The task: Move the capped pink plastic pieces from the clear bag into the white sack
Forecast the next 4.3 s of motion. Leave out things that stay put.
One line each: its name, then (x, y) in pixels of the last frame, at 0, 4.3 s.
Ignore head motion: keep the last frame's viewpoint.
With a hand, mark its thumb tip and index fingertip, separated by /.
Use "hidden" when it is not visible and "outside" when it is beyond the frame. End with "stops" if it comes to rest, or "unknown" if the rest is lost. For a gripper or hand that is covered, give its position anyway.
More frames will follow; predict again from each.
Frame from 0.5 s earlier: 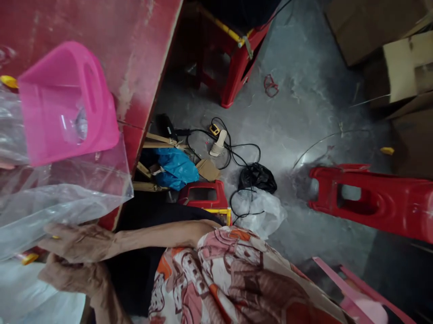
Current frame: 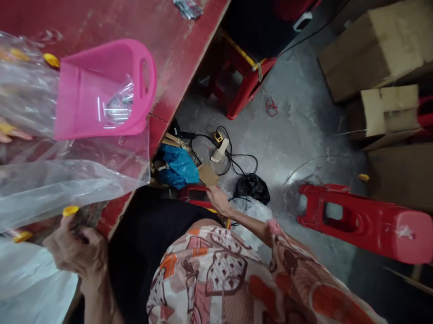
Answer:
red plastic stool: (198, 195) (205, 205)
left hand: (88, 227)/(73, 210) (135, 195)/(122, 192)
right hand: (201, 185)/(204, 188) (219, 198)/(219, 199)

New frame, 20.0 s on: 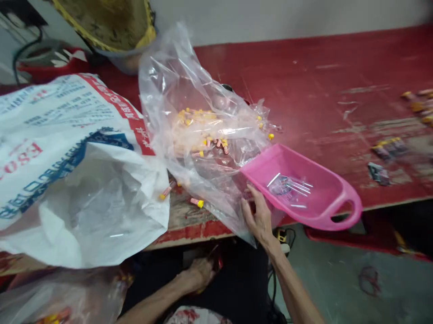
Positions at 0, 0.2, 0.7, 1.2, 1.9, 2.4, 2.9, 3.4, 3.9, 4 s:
bunch of small clear plastic tubes: hidden hidden hidden hidden hidden (148, 223) (146, 234) (144, 236) (156, 228) (158, 227)
left hand: (224, 278)/(221, 274) (212, 256)/(215, 240) (150, 214)/(161, 205) (157, 221)/(164, 218) (157, 223)/(162, 216) (158, 217)/(156, 209) (157, 223)/(156, 213) (157, 230)/(157, 221) (166, 224)/(167, 219) (167, 226)/(169, 217)
right hand: (244, 202)/(246, 186) (226, 224)/(231, 201) (190, 212)/(191, 194) (195, 205)/(197, 197) (196, 201)/(197, 197) (263, 174)/(260, 163) (278, 164)/(273, 152) (189, 212)/(185, 201) (194, 214)/(188, 204) (192, 219)/(186, 207)

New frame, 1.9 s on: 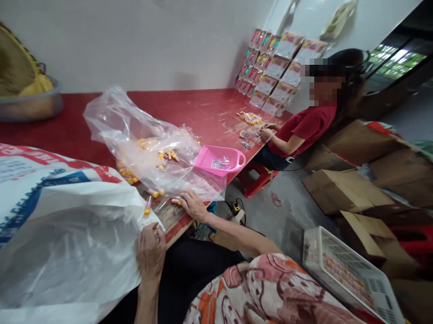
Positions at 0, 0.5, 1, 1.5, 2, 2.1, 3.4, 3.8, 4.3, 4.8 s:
pink plastic piece with yellow cap: (177, 202) (177, 202) (177, 202) (176, 203) (178, 207) (178, 205) (170, 215) (174, 211) hidden hidden
bunch of small clear plastic tubes: hidden (146, 238) (152, 240) (150, 245) (157, 234) (158, 231) (170, 222) (174, 221) (178, 217) (180, 217)
left hand: (156, 228)/(155, 225) (153, 225)/(145, 226) (158, 224)/(149, 223) (161, 229)/(153, 230) (164, 224)/(160, 224) (166, 223)/(162, 222) (175, 209)/(173, 213) (179, 209)/(178, 207) (177, 211)/(180, 212) (179, 210)/(182, 211)
right hand: (176, 200)/(175, 198) (207, 161)/(202, 157) (210, 153)/(205, 148) (176, 206)/(169, 202) (181, 205)/(172, 202) (182, 205)/(173, 203) (183, 207)/(174, 209) stops

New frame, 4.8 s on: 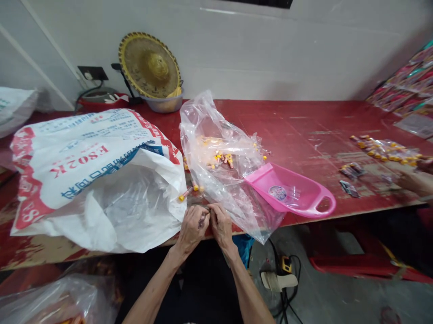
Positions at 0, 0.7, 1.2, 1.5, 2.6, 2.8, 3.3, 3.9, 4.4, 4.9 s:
pink plastic piece with yellow cap: (184, 194) (184, 194) (184, 195) (187, 197) (202, 206) (203, 206) (204, 207) (206, 208) (200, 218) (206, 212)
bunch of small clear plastic tubes: (202, 220) (201, 223) (186, 231) (194, 226) (186, 218) (193, 216) (191, 221) (185, 222) (186, 219) (189, 221)
left hand: (205, 213)/(207, 215) (201, 216)/(207, 214) (190, 222)/(195, 214) (195, 221)/(201, 219) (194, 208)/(194, 206) (195, 210)/(196, 216) (195, 215)/(197, 205) (191, 214)/(192, 209) (189, 209)/(189, 209) (193, 213)/(194, 214)
right hand: (212, 209)/(204, 206) (214, 203)/(206, 200) (192, 191)/(183, 190) (191, 191)/(183, 190) (205, 205)/(201, 205) (204, 207)/(199, 207) (206, 208)/(202, 200) (208, 211)/(204, 199) (204, 213)/(203, 206) (208, 214)/(208, 208)

